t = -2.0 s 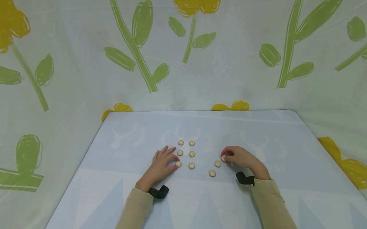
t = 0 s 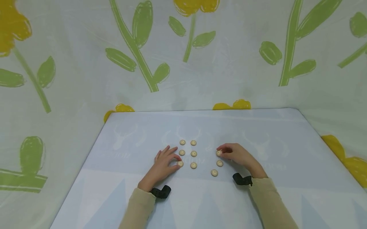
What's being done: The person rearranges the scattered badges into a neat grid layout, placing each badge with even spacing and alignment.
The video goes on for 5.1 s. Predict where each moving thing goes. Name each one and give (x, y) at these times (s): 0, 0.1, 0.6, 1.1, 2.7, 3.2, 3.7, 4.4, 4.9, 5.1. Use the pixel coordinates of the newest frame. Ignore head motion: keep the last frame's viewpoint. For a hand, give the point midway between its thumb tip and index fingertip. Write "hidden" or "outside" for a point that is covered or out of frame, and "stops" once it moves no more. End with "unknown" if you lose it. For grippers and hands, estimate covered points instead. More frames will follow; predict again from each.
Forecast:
round cream badge: (219, 153) (219, 153) (216, 151) (213, 148) (205, 144) stops
right hand: (218, 154) (218, 153) (215, 151) (211, 149) (205, 146) stops

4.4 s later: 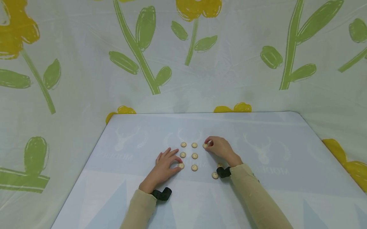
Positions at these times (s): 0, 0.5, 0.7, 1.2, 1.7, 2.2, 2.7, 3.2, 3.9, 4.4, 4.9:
right hand: (205, 147) (204, 147) (204, 147) (204, 147) (204, 147) (207, 145) (212, 150) (213, 155) (216, 165) stops

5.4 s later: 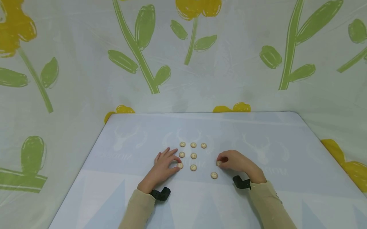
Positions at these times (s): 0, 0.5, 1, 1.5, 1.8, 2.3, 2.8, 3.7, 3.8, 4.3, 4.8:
round cream badge: (219, 163) (218, 161) (217, 160) (216, 159) (214, 159) (213, 159) (211, 158) (207, 158) (207, 157) stops
right hand: (218, 165) (217, 162) (215, 161) (214, 160) (213, 161) (211, 160) (210, 160) (206, 159) stops

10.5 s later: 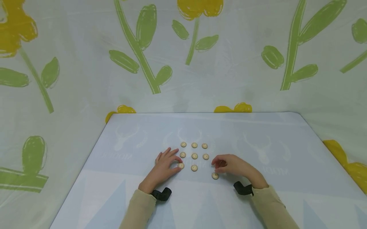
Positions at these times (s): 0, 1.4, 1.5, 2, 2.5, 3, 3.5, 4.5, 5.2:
round cream badge: (215, 176) (215, 176) (215, 176) (215, 175) (214, 174) (214, 172) (212, 171) (209, 168) (207, 169)

